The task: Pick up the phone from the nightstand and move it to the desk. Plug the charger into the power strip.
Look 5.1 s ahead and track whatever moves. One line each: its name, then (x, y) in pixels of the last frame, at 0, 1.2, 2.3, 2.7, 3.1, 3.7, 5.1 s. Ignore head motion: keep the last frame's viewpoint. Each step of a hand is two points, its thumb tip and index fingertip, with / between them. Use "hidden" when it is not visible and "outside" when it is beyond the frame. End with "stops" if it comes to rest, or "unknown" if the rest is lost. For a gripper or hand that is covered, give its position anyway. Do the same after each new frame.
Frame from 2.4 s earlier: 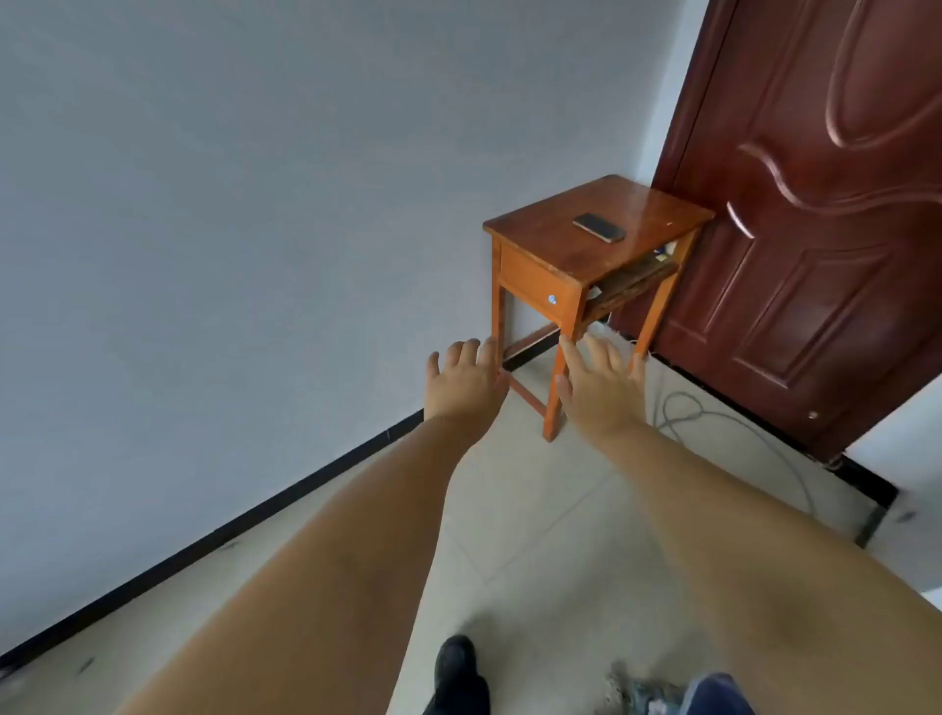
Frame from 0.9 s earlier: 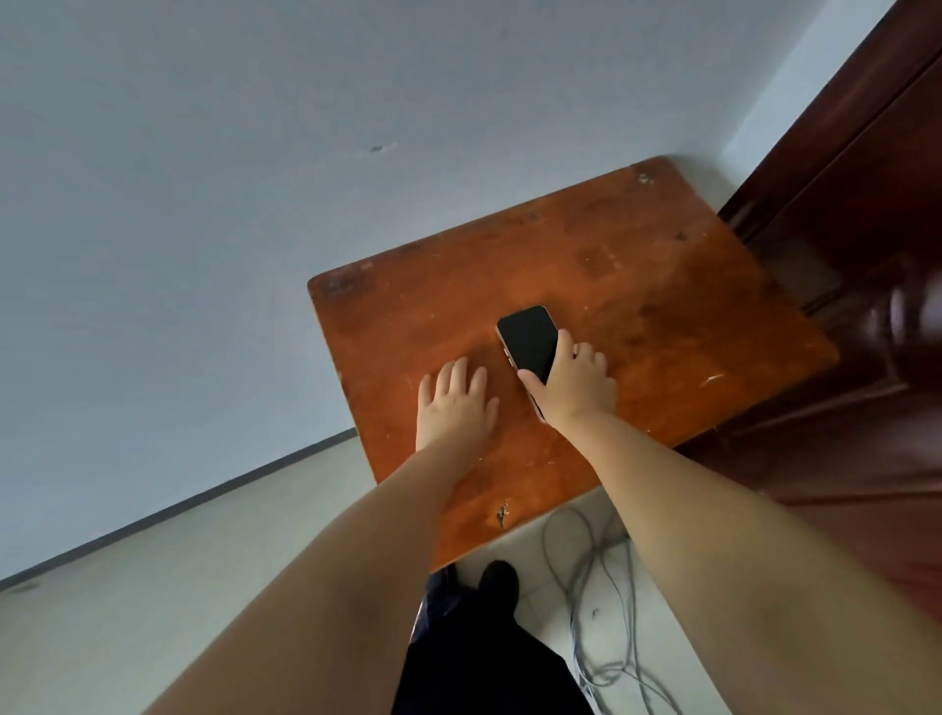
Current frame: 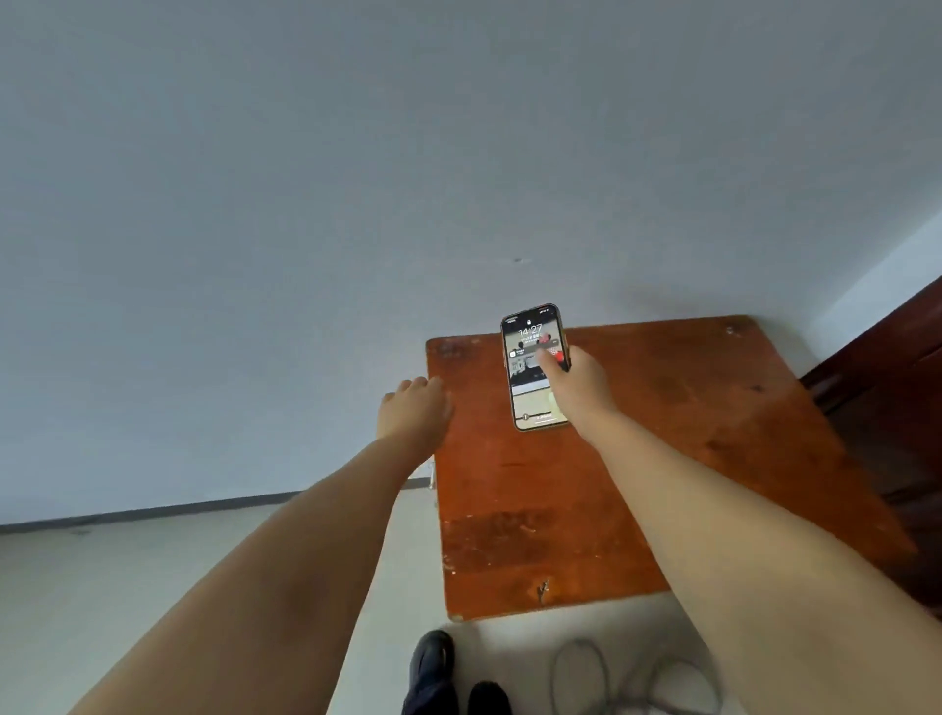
smartphone: (536, 367) outside hidden hidden hidden outside outside
right hand: (538, 349)/(543, 372) outside unknown

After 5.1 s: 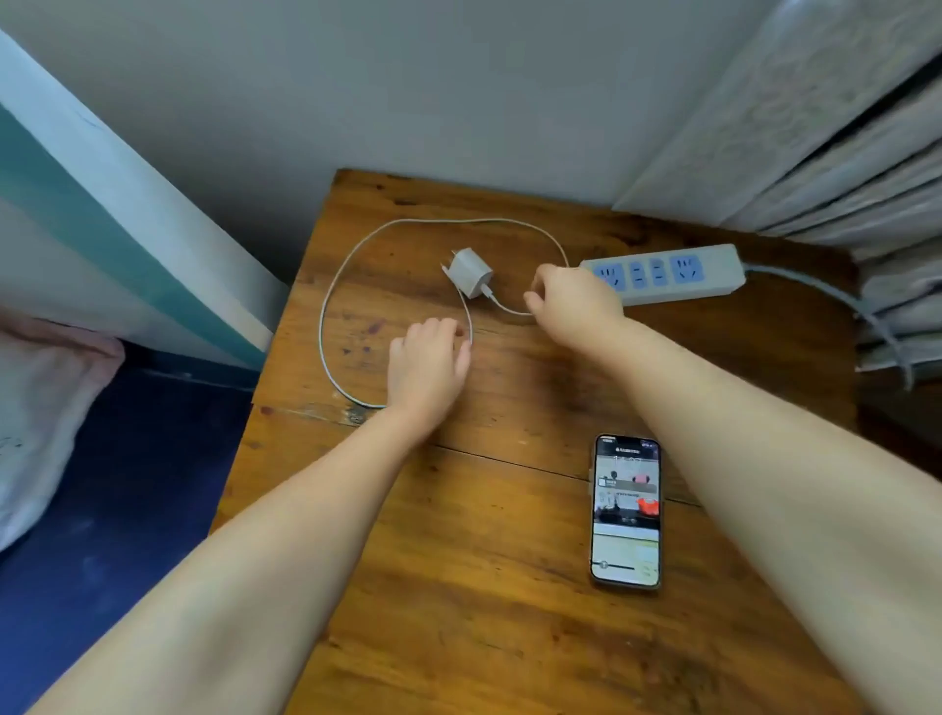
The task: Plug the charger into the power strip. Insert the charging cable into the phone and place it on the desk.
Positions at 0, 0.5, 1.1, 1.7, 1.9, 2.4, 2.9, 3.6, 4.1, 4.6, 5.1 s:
smartphone: (627, 512) (627, 512) (627, 512) (627, 512) (627, 512) (627, 512) (627, 512) (631, 500) (632, 534) (485, 358) (485, 358)
white charger plug: (469, 273) (471, 261) (708, 263) (654, 257) (651, 259) (637, 264) (650, 260) stops
white charging cable: (336, 280) (321, 283) (436, 343) (435, 344) (435, 344) (427, 348) (461, 362) (511, 398) (504, 416) (514, 552) (503, 549)
left hand: (461, 341)/(453, 336) (463, 329)/(451, 323) (537, 306)/(554, 299) (576, 347)/(590, 341) (574, 351)/(591, 343) (567, 355)/(583, 348) (632, 376)/(648, 365) (656, 502)/(574, 449) (640, 487)/(645, 469) (483, 340)/(512, 322) (413, 328)/(511, 315)
right hand: (528, 290)/(539, 290) (471, 263)/(487, 251) (699, 279)/(715, 254) (655, 273)/(649, 239) (651, 276)/(653, 248) (637, 279)/(649, 263) (663, 274)/(641, 290) (764, 324)/(743, 323) (718, 322)/(695, 318) (597, 424)/(584, 443) (549, 450)/(530, 443)

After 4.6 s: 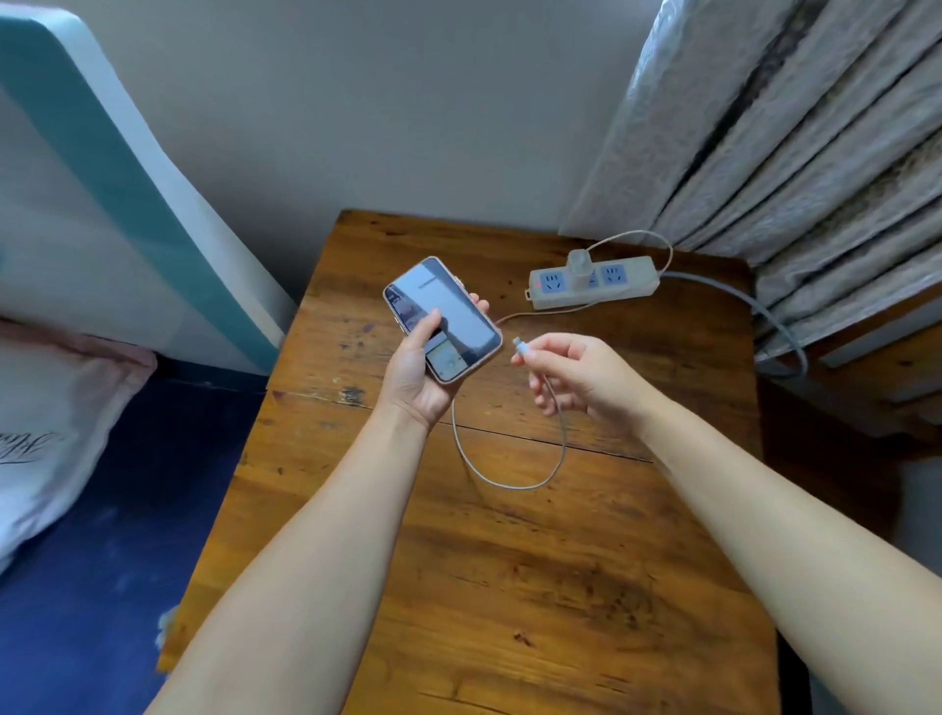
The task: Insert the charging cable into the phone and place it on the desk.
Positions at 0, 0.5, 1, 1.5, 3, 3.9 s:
smartphone: (443, 320) (444, 321) (445, 321) (456, 306) (491, 364) (488, 386)
white charging cable: (464, 454) (457, 457) (454, 458) (455, 450) (451, 476) (441, 467)
left hand: (443, 309)/(466, 300) (393, 305)/(464, 294) (402, 302)/(470, 297) (413, 287)/(477, 277) (436, 333)/(465, 335) (425, 334)/(436, 357)
right hand: (519, 356)/(509, 368) (487, 377)/(474, 374) (473, 374)/(469, 383) (471, 370)/(467, 376) (538, 380)/(520, 374) (530, 382)/(525, 377)

